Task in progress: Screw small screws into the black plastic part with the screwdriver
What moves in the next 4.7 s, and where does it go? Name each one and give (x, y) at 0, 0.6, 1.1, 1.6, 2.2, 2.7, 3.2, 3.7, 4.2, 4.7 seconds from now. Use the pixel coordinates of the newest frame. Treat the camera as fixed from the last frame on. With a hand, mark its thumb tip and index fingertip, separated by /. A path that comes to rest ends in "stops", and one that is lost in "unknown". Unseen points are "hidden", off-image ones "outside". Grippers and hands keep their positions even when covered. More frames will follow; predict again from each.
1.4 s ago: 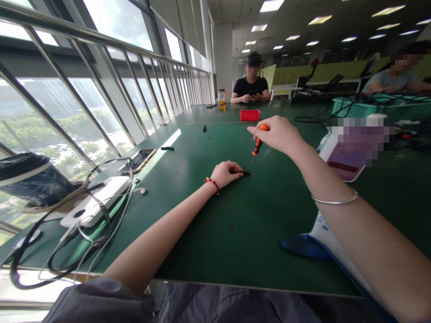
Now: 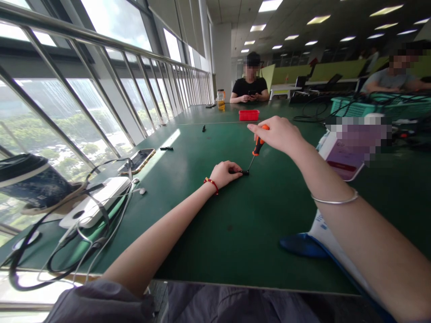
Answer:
orange and black screwdriver: (258, 146) (256, 147) (257, 146) (255, 146) (258, 146) (254, 144) (251, 147) stops
right hand: (250, 129)/(257, 139) (248, 135)/(253, 139) (250, 132)/(256, 138) (250, 136)/(253, 135) (253, 135)/(254, 136) (252, 132)/(254, 137) (248, 135)/(250, 141) (247, 136)/(250, 141) (243, 135)/(248, 137) (246, 142)/(247, 131)

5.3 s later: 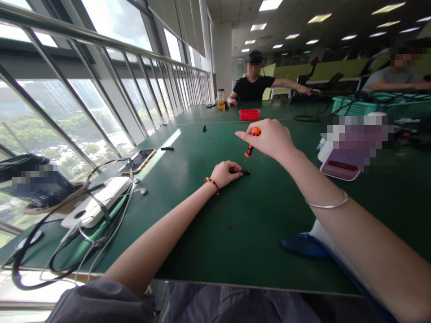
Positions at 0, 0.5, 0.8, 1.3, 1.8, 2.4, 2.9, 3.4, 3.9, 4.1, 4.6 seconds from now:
right hand: (241, 135)/(248, 141) (244, 135)/(247, 133) (242, 133)/(247, 140) (242, 139)/(246, 138) (241, 133)/(248, 137) (242, 140)/(244, 134) (240, 137)/(245, 132) (239, 131)/(248, 138) (243, 135)/(247, 138) (240, 135)/(247, 137) (239, 130)/(250, 138)

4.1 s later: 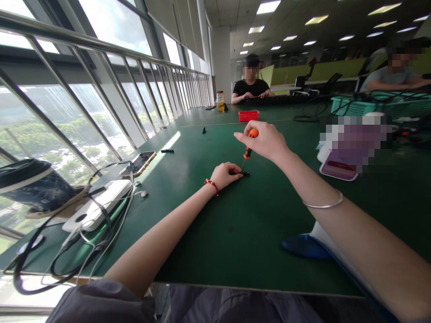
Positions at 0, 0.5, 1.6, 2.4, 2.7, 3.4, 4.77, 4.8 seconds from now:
orange and black screwdriver: (249, 151) (248, 149) (246, 148) (248, 149) (250, 148) (255, 148) (258, 148) (259, 148)
right hand: (239, 137)/(246, 139) (238, 132)/(249, 140) (242, 142)/(245, 134) (244, 138)/(248, 139) (244, 136)/(251, 141) (251, 135)/(256, 141) (252, 133)/(257, 139) (252, 132)/(257, 140)

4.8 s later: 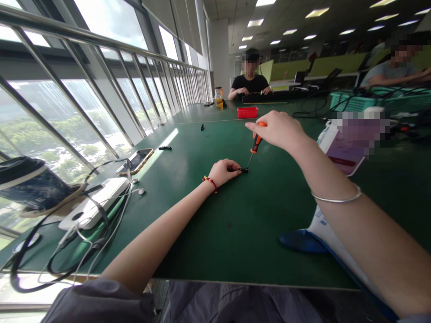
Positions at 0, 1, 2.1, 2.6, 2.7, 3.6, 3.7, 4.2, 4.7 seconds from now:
orange and black screwdriver: (257, 144) (257, 144) (257, 143) (256, 143) (257, 144) (256, 143) (255, 143) (258, 140) (253, 156)
right hand: (249, 127)/(255, 136) (249, 129)/(255, 135) (250, 127)/(256, 134) (250, 134)/(254, 129) (249, 129)/(256, 134) (250, 134)/(255, 133) (248, 132)/(256, 135) (254, 130)/(255, 137) (252, 163)/(249, 161)

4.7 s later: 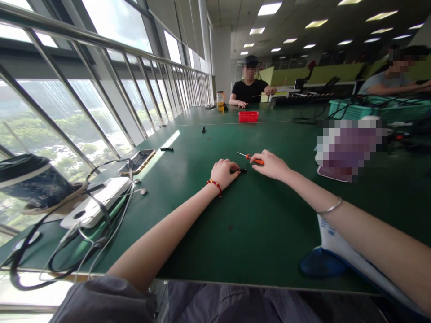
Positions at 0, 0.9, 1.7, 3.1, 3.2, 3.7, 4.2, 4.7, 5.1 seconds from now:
orange and black screwdriver: (255, 160) (250, 166) (249, 168) (250, 163) (254, 157) (269, 153) stops
right hand: (253, 167)/(250, 164) (247, 173)/(246, 171) (247, 175)/(246, 173) (252, 171)/(247, 167) (254, 164)/(250, 158) (271, 143)/(274, 149) (269, 144)/(273, 151) (268, 145)/(271, 151) (270, 142)/(273, 155)

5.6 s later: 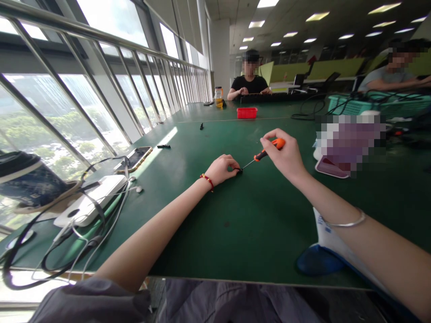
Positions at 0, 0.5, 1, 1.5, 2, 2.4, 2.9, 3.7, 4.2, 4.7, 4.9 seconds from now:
orange and black screwdriver: (263, 153) (255, 149) (249, 143) (253, 144) (250, 144) (250, 144) (249, 123) (247, 156) (250, 154) (256, 158) (256, 158)
small black plastic part: (240, 170) (239, 170) (239, 170) (239, 170) (239, 170) (239, 170) (238, 170) (239, 171) (239, 170) (224, 165) (188, 154)
left hand: (237, 171)/(239, 172) (238, 170)/(239, 171) (237, 170)/(238, 171) (236, 170)/(239, 171) (237, 170)/(239, 171) (237, 171)/(238, 170) (234, 162)/(235, 162) (238, 167)/(239, 167) (238, 169)/(239, 167) (224, 165)/(226, 165) (190, 156)/(189, 156)
right hand: (262, 141)/(266, 144) (251, 137)/(257, 141) (243, 132)/(250, 133) (247, 130)/(252, 135) (245, 136)/(249, 134) (246, 136)/(249, 137) (255, 125)/(247, 123) (245, 166)/(245, 165) (253, 164)/(250, 161) (261, 165)/(253, 160) (260, 166)/(252, 160)

